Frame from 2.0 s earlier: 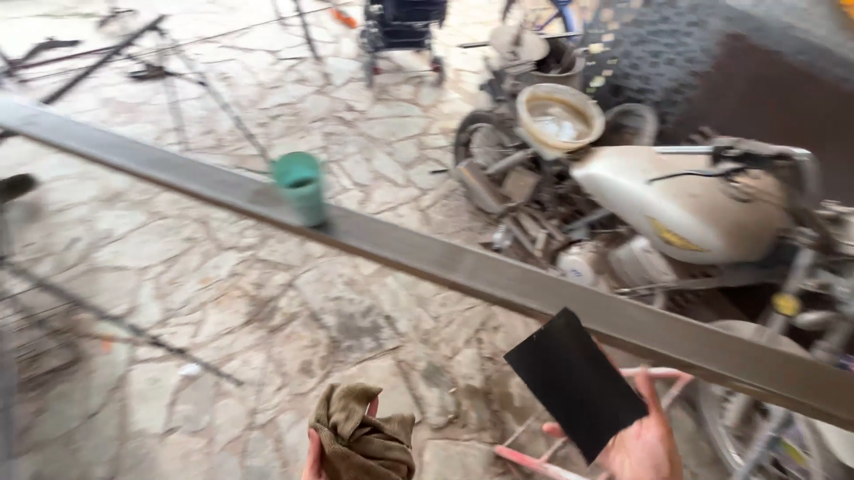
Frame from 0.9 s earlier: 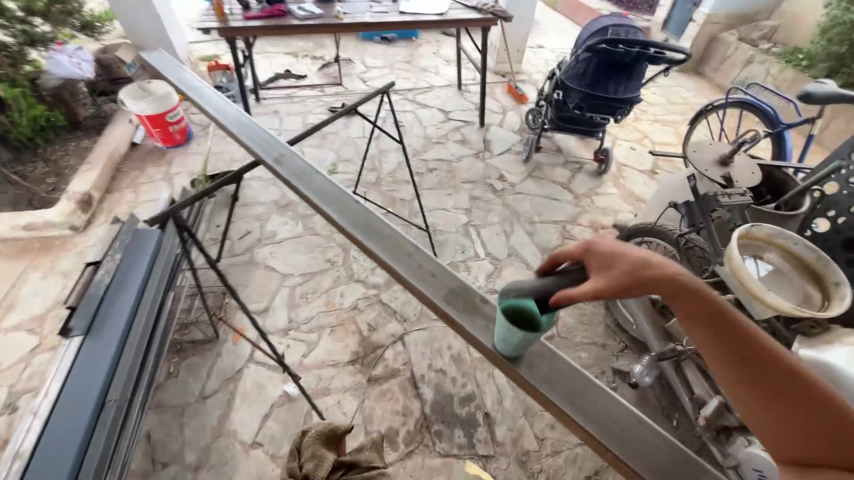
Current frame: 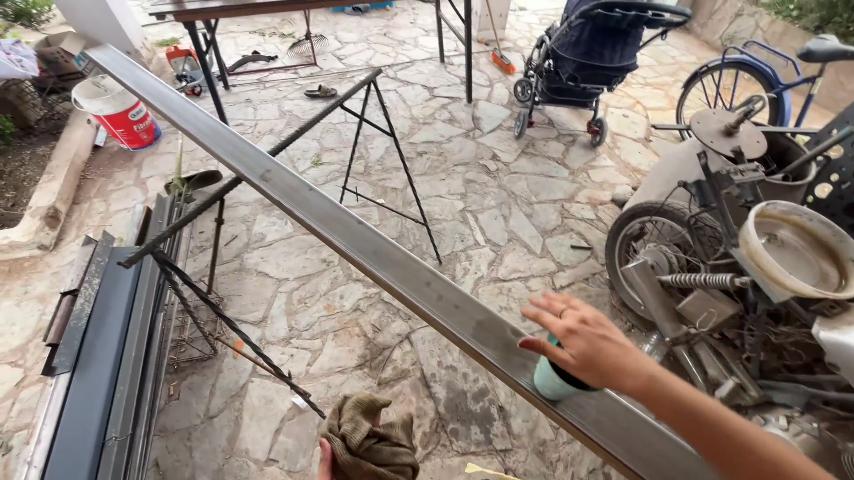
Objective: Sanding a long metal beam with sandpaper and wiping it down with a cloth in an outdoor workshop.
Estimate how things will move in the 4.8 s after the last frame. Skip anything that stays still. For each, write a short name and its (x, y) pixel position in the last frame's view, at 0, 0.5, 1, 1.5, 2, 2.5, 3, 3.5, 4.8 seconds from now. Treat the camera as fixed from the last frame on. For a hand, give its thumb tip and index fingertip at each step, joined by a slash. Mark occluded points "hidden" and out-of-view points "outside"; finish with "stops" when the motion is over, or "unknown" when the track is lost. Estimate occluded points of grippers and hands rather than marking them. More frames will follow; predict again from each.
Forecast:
black sandpaper sheet: (574, 377) (573, 382) (566, 384) (568, 367) (577, 350) stops
olive-brown cloth: (370, 444) (351, 448) (339, 453) (348, 442) (363, 418) (392, 314) (365, 253) (243, 166) (370, 250)
right hand: (522, 342)/(523, 314) (527, 347)/(533, 315) (529, 342)/(534, 308) (539, 335)/(545, 302) (432, 403)/(416, 351) (418, 296)/(427, 284) (347, 260)/(349, 225) (216, 178)/(218, 150) (352, 276)/(356, 238)

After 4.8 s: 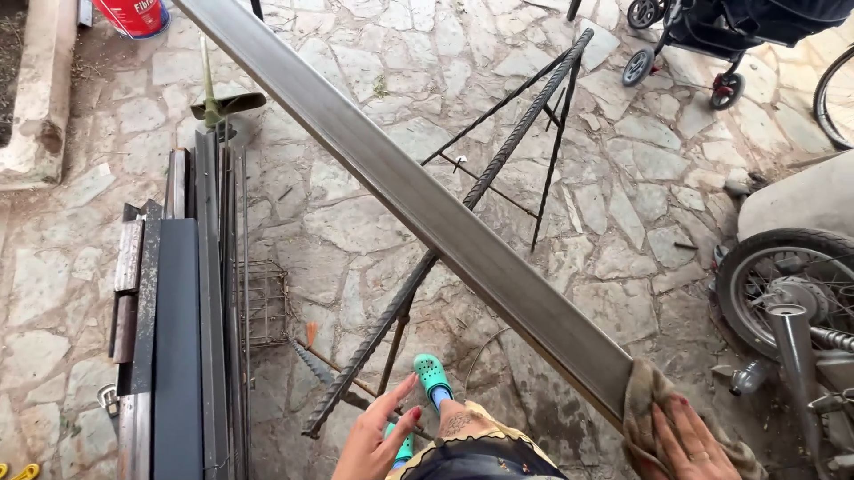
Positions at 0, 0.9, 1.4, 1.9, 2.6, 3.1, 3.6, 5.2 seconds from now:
olive-brown cloth: (674, 429) (322, 125) (444, 209) outside outside outside outside hidden
right hand: (641, 460)/(653, 408) (285, 141)/(289, 93) (423, 235)/(417, 198) outside outside outside outside outside

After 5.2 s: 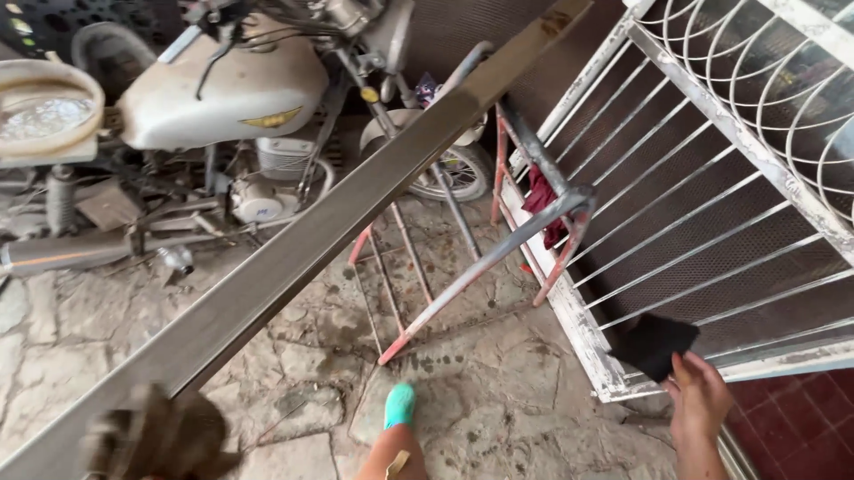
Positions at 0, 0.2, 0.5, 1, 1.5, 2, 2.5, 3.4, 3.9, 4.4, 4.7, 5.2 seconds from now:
black sandpaper sheet: (653, 345) (654, 266) (636, 147) (448, 100) (436, 119) (441, 103) (412, 125) (392, 131) (414, 138) (439, 139) (421, 159) (438, 126)
olive-brown cloth: hidden (206, 324) (267, 229) (281, 249) (286, 254) (286, 251) (282, 242) (279, 247) stops
right hand: (675, 357)/(687, 354) (676, 278)/(685, 275) (659, 163)/(671, 158) (479, 114)/(472, 115) (408, 150)/(397, 106) (402, 122)/(408, 82) (372, 146)/(383, 100) (364, 159)/(354, 127) (390, 183)/(384, 134) (423, 186)/(414, 135) (411, 206)/(393, 156) (413, 176)/(414, 118)

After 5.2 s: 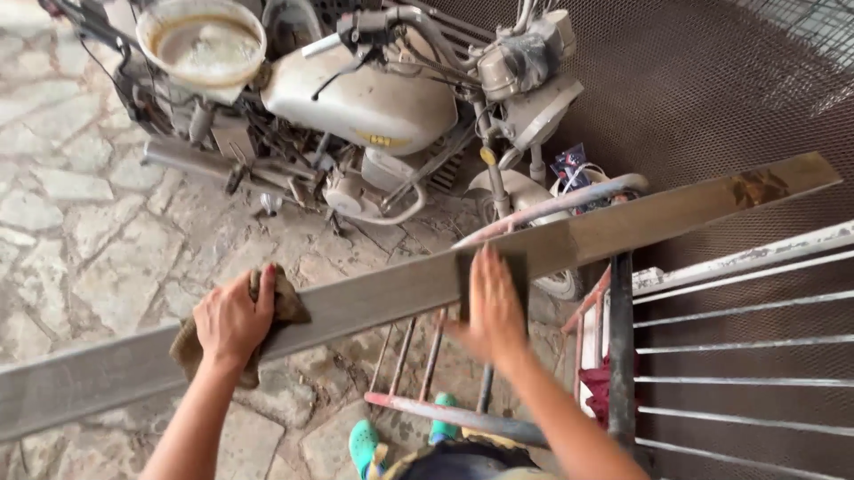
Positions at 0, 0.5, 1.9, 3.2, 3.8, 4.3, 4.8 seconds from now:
black sandpaper sheet: (492, 283) (437, 280) (497, 278) (487, 286) (621, 242) (616, 223) (580, 237)
olive-brown cloth: (242, 324) (242, 327) (241, 321) (243, 320) (255, 305) (263, 298) (262, 301)
right hand: (426, 326)/(474, 255) (376, 331)/(408, 245) (443, 322)/(476, 246) (430, 346)/(452, 259) (560, 250)/(610, 216) (560, 221)/(595, 190) (519, 253)/(565, 195)

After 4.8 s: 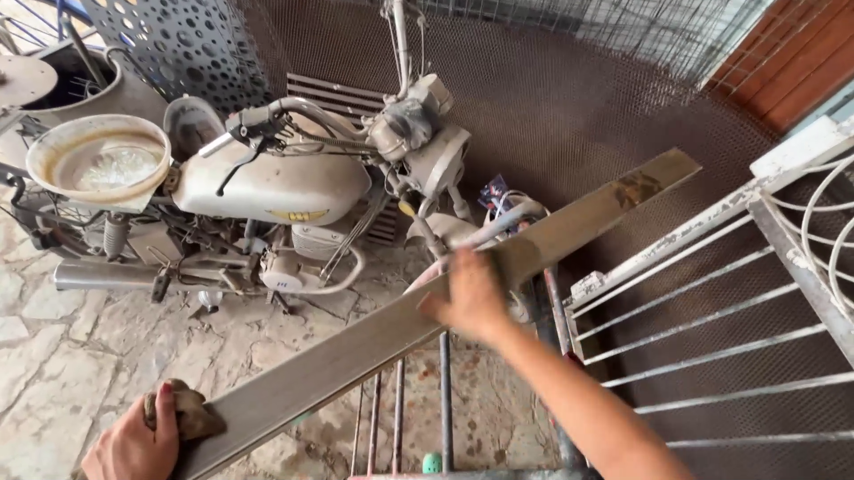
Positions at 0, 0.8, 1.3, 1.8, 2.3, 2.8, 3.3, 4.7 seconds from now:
black sandpaper sheet: (478, 280) (450, 301) (430, 328) (426, 334) (437, 302) (385, 315) (351, 382) (456, 291)
olive-brown cloth: (171, 427) (159, 436) (161, 432) (152, 448) (145, 458) stops
right hand: (426, 308)/(455, 243) (401, 354)/(424, 272) (393, 393)/(403, 309) (391, 410)/(398, 315) (400, 334)/(411, 267) (345, 375)/(361, 283) (316, 475)/(322, 366) (393, 315)/(436, 263)

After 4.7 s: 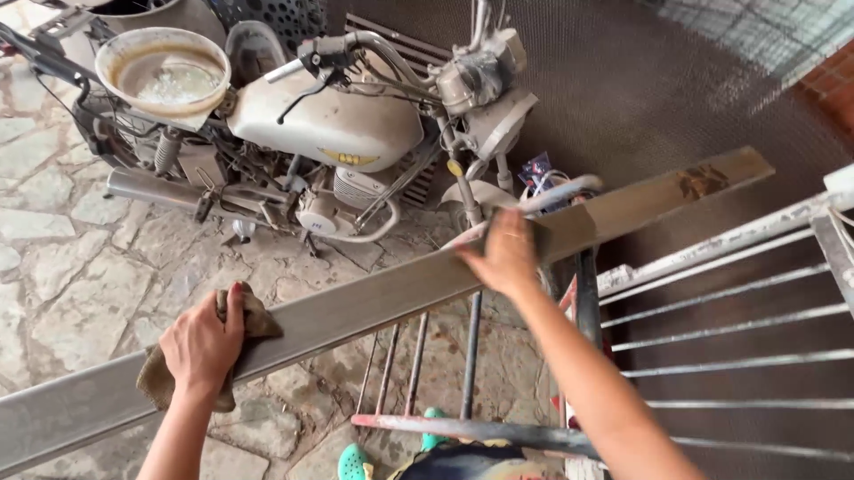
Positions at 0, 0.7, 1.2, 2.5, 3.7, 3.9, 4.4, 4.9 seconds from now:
black sandpaper sheet: (515, 240) (506, 267) (580, 230) (615, 203) (551, 239) (407, 293) (332, 335) (412, 282)
olive-brown cloth: (209, 347) (208, 347) (218, 332) (223, 326) (216, 342) stops
left hand: (236, 288)/(220, 320) (232, 289)/(222, 325) (227, 291)/(210, 323) (215, 292)/(205, 317) (234, 287)/(226, 316) (233, 287)/(225, 318) (239, 290)/(230, 314) (243, 291)/(235, 317)
right hand: (450, 254)/(498, 210) (460, 302)/(489, 238) (525, 234)/(580, 202) (562, 194)/(610, 176) (494, 236)/(550, 203) (357, 347)/(390, 276) (277, 410)/(306, 311) (404, 301)/(399, 237)

